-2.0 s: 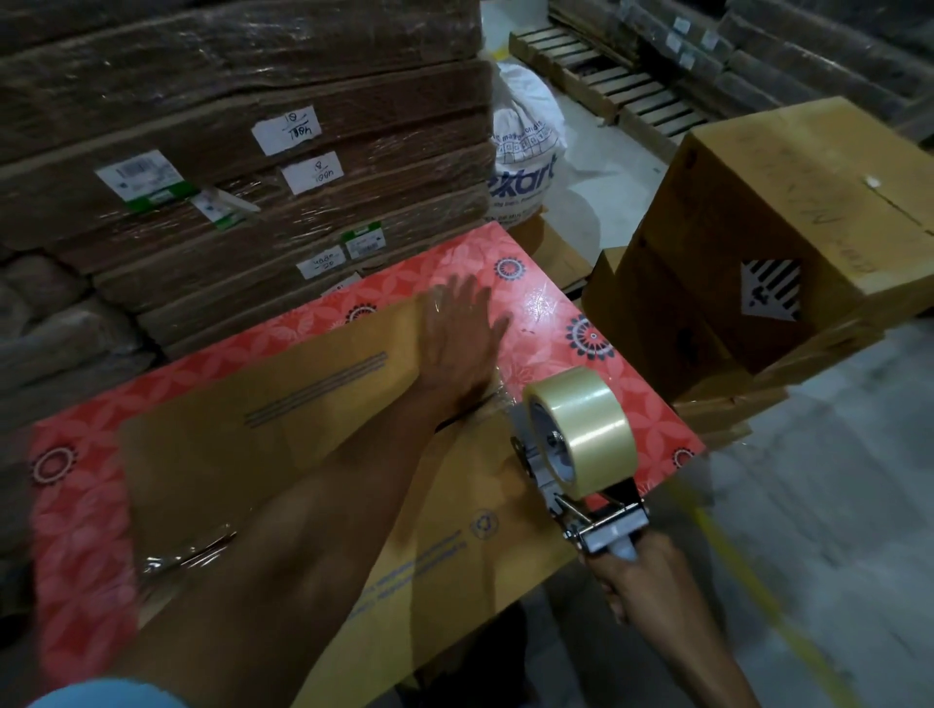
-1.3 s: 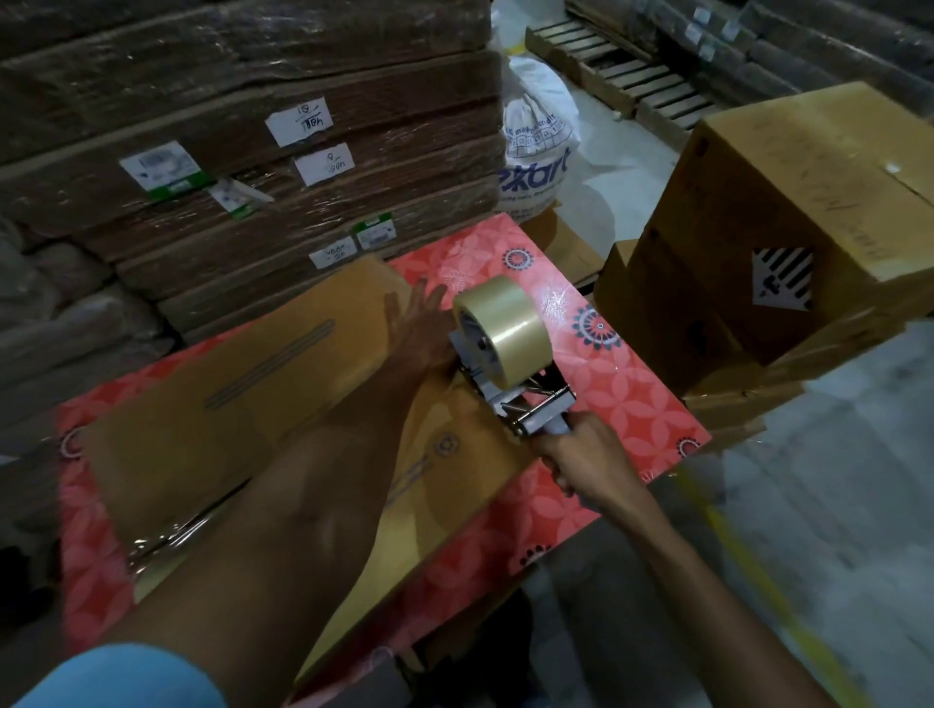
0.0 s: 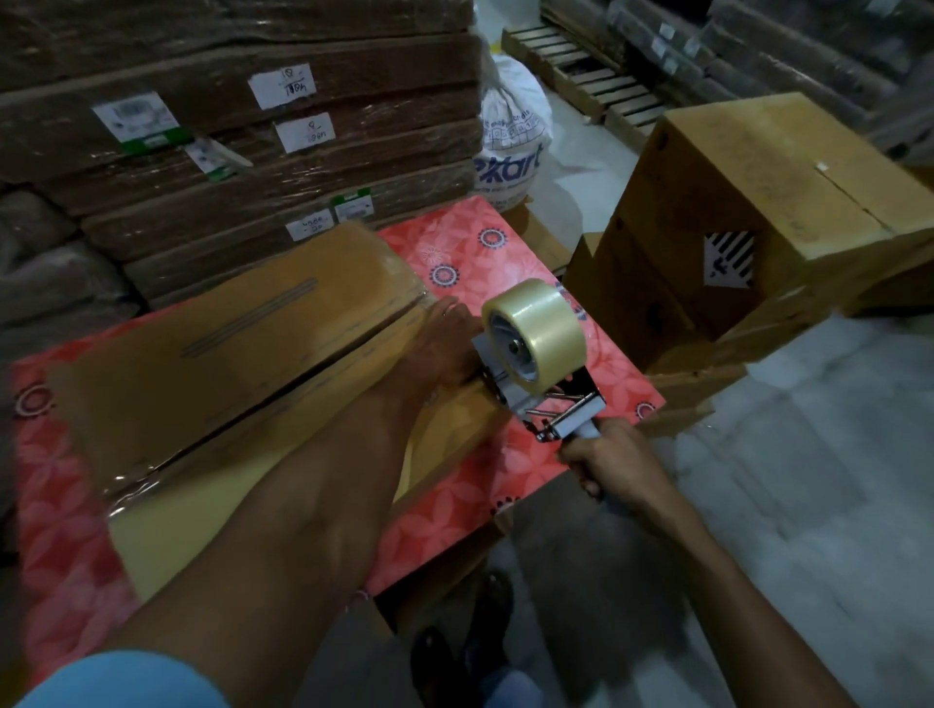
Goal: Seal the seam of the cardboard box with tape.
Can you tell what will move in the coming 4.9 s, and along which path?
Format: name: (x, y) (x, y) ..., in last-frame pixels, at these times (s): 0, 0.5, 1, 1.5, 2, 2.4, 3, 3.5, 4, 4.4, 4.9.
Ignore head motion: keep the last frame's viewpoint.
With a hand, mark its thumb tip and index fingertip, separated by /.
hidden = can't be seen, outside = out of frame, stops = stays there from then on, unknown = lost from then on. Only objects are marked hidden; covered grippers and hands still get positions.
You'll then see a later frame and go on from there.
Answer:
tape dispenser with clear tape roll: (537, 368) (563, 403) (601, 442) (565, 424) (586, 437) (600, 386) (574, 365) (585, 367) stops
flat cardboard box with printed flaps: (274, 401) (284, 407) (291, 407) (287, 408) (290, 405) (294, 398) (304, 399) (298, 388) (298, 408) (306, 421) (302, 422)
left hand: (474, 352)/(474, 341) (502, 378)/(503, 373) (532, 384)/(517, 375) (519, 373)/(503, 375) (518, 374)/(514, 374) (529, 404)/(519, 372) (522, 402)/(512, 368) (457, 321)/(441, 295) (407, 284)/(378, 249) (414, 284)/(413, 249) (445, 339)/(447, 306)
right hand: (561, 458)/(575, 469) (588, 493)/(607, 508) (630, 535)/(636, 541) (598, 513)/(608, 522) (589, 519)/(595, 516) (600, 435)/(600, 452) (591, 413)/(611, 403) (469, 328)/(459, 326) (423, 310)/(429, 312) (411, 317)/(425, 283) (444, 365)/(454, 323)

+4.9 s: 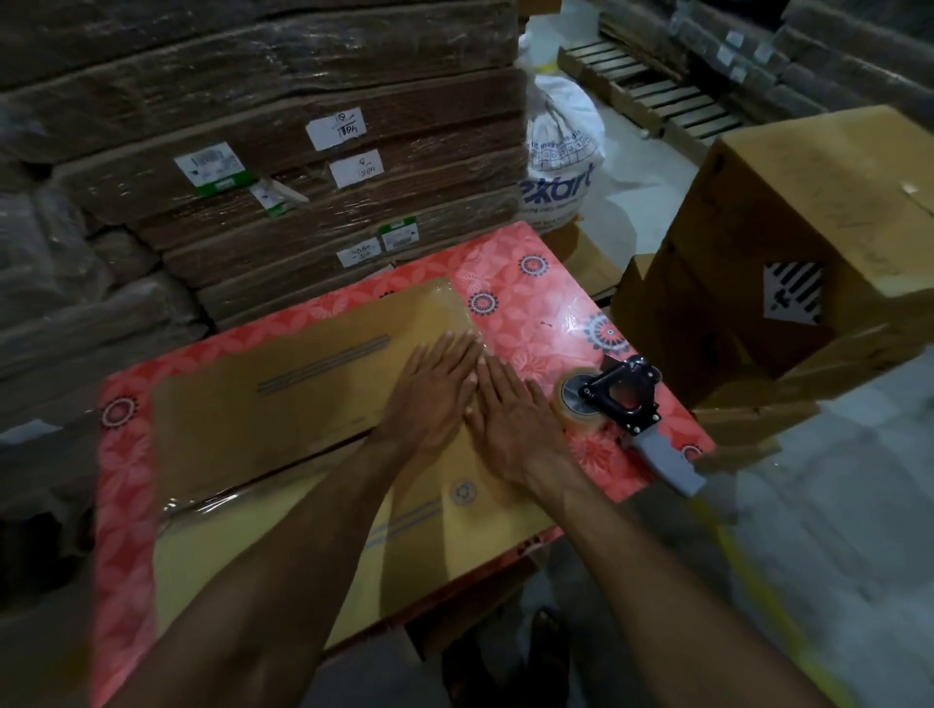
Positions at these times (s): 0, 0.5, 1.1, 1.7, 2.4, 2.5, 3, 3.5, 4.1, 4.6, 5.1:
tape dispenser with clear tape roll: (620, 404) (620, 404) (620, 404) (620, 404) (620, 404) (620, 404) (620, 404) (620, 404) (620, 404) (615, 402) (652, 329)
flat cardboard box with printed flaps: (333, 453) (332, 440) (348, 434) (379, 409) (407, 431) (410, 427) (334, 450) (350, 452) (352, 444) (360, 446) (371, 439)
left hand: (473, 376)/(478, 341) (511, 433)/(518, 392) (400, 372)/(367, 343) (303, 416)/(262, 371) (380, 461)/(371, 434) (402, 468)/(398, 422) (363, 486)/(336, 441) (416, 479)/(368, 439) (482, 447)/(451, 386) (501, 474)/(473, 403) (516, 462)/(483, 393)
right hand: (471, 402)/(484, 359) (517, 460)/(523, 420) (420, 537)/(498, 485) (479, 440)/(497, 410) (352, 554)/(383, 491) (318, 651)/(354, 520) (378, 687)/(342, 573) (537, 550)/(512, 465) (591, 443)/(591, 419) (617, 438)/(637, 454) (634, 393)/(636, 397)

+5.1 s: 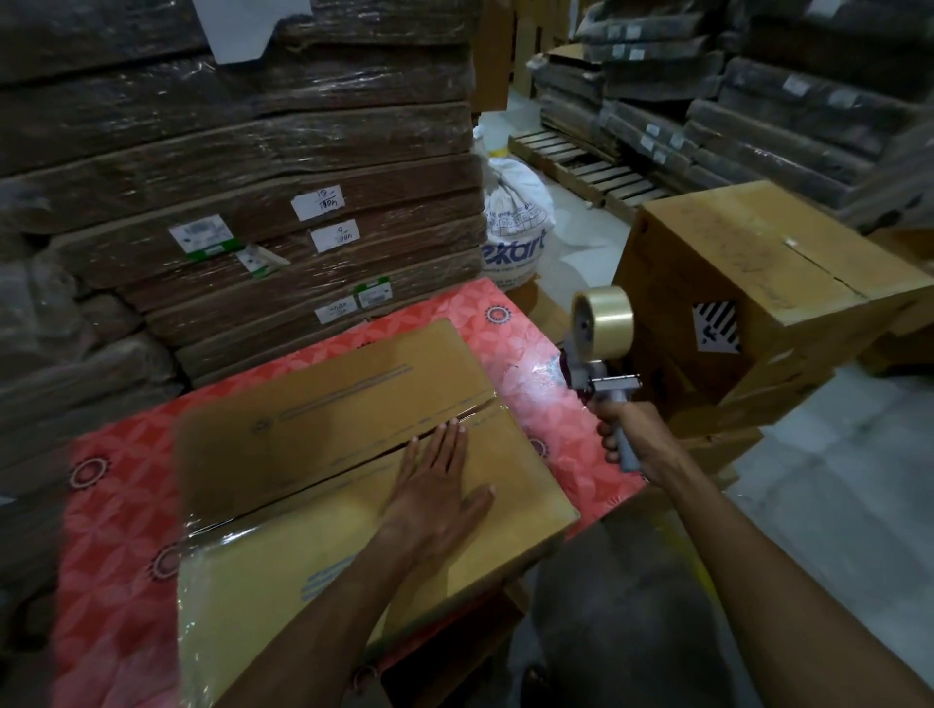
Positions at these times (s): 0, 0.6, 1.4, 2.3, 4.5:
tape dispenser with clear tape roll: (600, 358) (549, 367) (542, 389) (530, 337) (487, 332)
flat cardboard box with printed flaps: (353, 479) (371, 473) (371, 473) (371, 473) (380, 468)
left hand: (492, 482)/(459, 422) (474, 363)/(490, 384) (470, 397)/(485, 408) (448, 300)/(448, 309) (458, 322)/(453, 302)
right hand: (591, 414)/(593, 418) (561, 481)/(549, 458) (549, 500)/(548, 475) (522, 406)/(532, 425) (499, 396)/(497, 399)

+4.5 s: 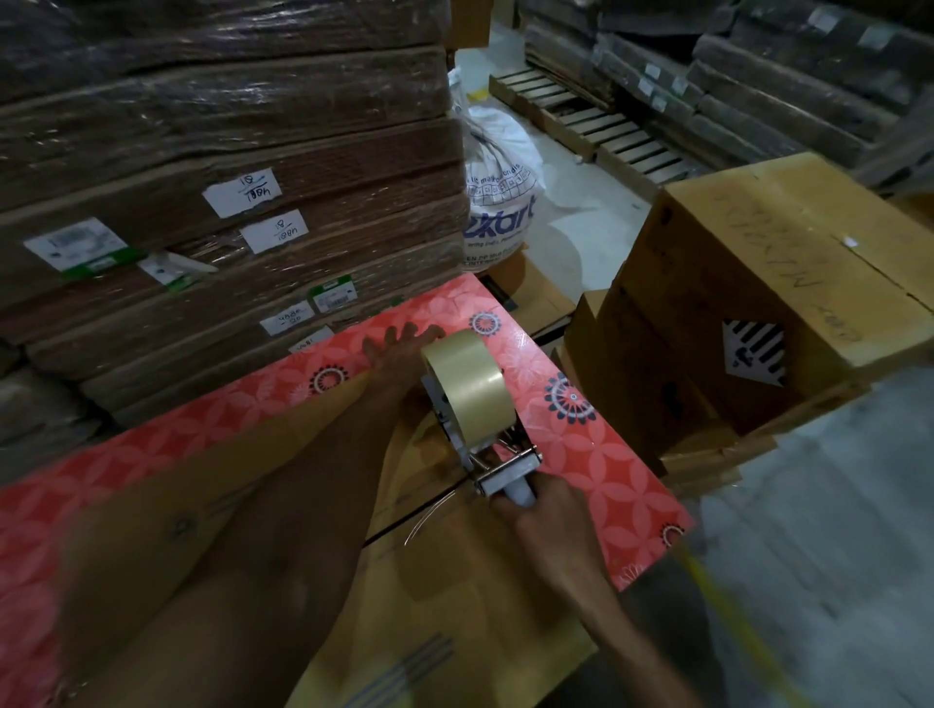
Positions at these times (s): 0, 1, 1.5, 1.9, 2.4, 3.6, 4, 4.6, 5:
tape dispenser with clear tape roll: (479, 420) (548, 505) (529, 470) (582, 541) (549, 489) (613, 600) (599, 586) (625, 511) (574, 461)
flat cardboard box with printed flaps: (343, 555) (318, 574) (296, 541) (292, 539) (274, 529) (274, 548) (274, 544) (274, 535) (266, 540)
left hand: (437, 359)/(430, 328) (483, 416)/(442, 361) (453, 383)/(413, 334) (477, 384)/(425, 346) (484, 445)/(455, 386) (548, 542)/(541, 525) (554, 525)/(548, 514) (564, 557)/(554, 518) (560, 552)/(549, 519)
right hand: (495, 494)/(493, 503) (554, 622)/(578, 643) (562, 588)/(578, 621) (610, 669)/outside (590, 626)/(614, 668) outside outside (638, 596)/(638, 626) (593, 535)/(620, 517)

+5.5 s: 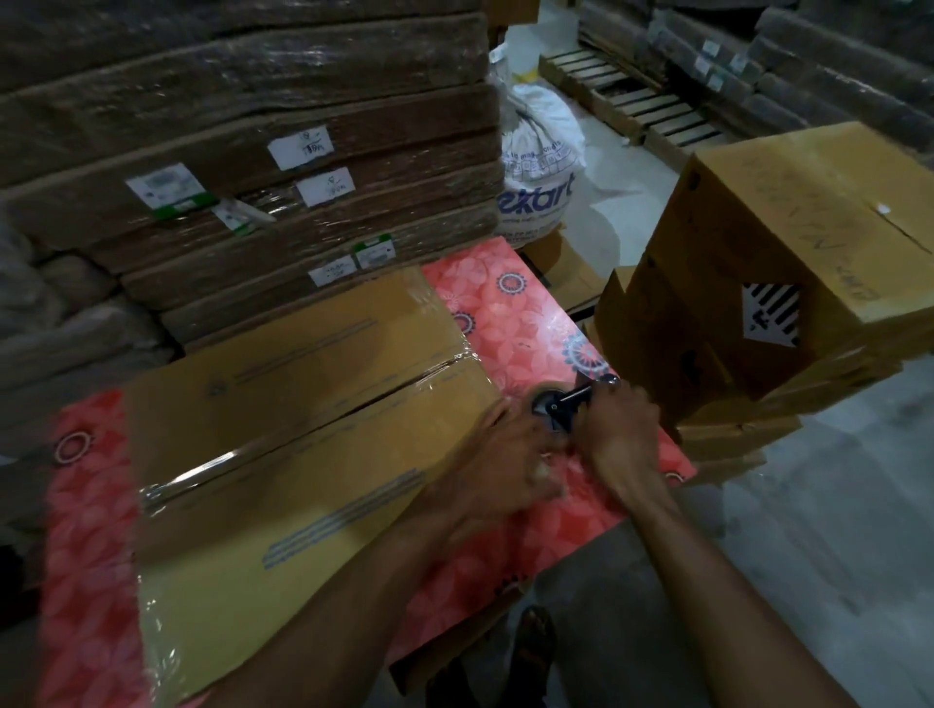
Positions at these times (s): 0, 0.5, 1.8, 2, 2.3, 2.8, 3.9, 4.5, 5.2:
tape dispenser with clear tape roll: (569, 406) (587, 419) stops
flat cardboard box with printed flaps: (314, 445) (323, 422) (318, 428) (307, 423) (299, 441) (298, 456) (298, 464) (304, 487) (130, 599)
left hand: (558, 475)/(561, 449) (425, 303)/(413, 279) (436, 298)/(425, 271) (462, 356)/(467, 325) (461, 364)/(463, 327) (493, 409)/(496, 365) (483, 449)/(488, 401) (423, 523)/(407, 450) (226, 609)/(171, 592)
right hand: (576, 413)/(597, 400) (435, 344)/(442, 309) (463, 392)/(472, 351) (465, 393)/(472, 352) (487, 441)/(502, 394) (501, 463)/(532, 422) (509, 467)/(535, 461) (501, 480)/(544, 454) (325, 529)/(331, 500)

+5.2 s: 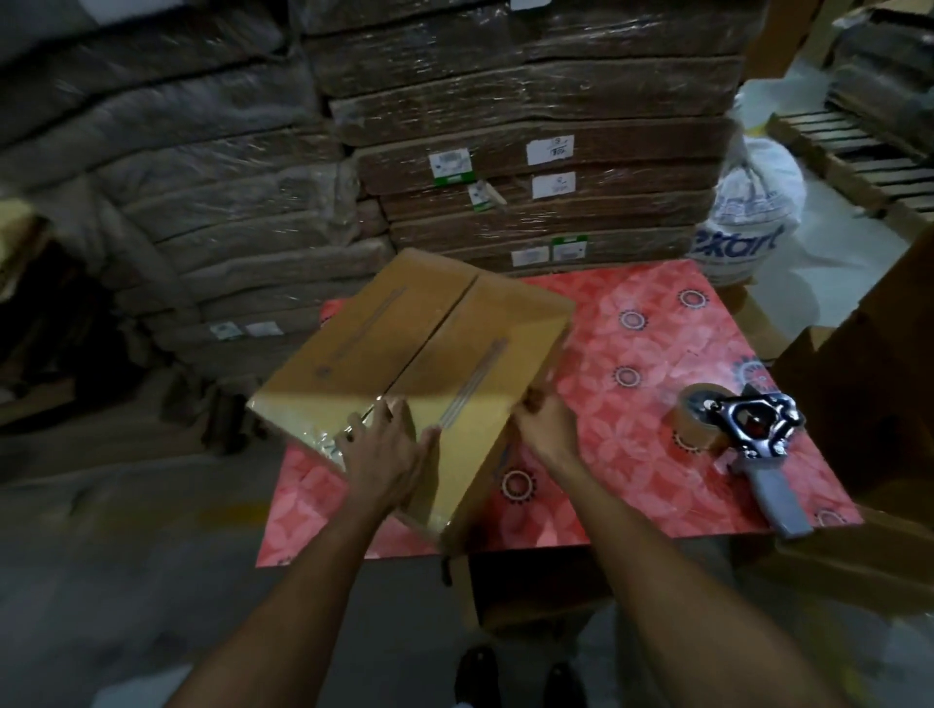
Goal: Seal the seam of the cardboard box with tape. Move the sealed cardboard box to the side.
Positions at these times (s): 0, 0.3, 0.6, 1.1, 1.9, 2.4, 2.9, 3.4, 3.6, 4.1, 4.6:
flat cardboard box with printed flaps: (416, 372) (360, 368) (314, 350) (297, 338) (360, 332) stops
cardboard box with handwriting and striped label: (905, 307) (905, 307) (905, 307) (905, 307) (905, 307) (905, 307) outside outside outside outside (579, 301)
left hand: (438, 425)/(403, 407) (355, 428)/(321, 399) (338, 416)/(298, 389) (325, 395)/(287, 375) (743, 361)/(724, 337) outside outside outside outside (835, 238)/(802, 189) (513, 348)/(479, 306)
right hand: (510, 405)/(516, 391) (378, 482)/(440, 415) (384, 406)/(395, 380) (385, 419)/(365, 373) (812, 362)/(814, 343) outside outside outside outside outside (670, 338)/(706, 336)

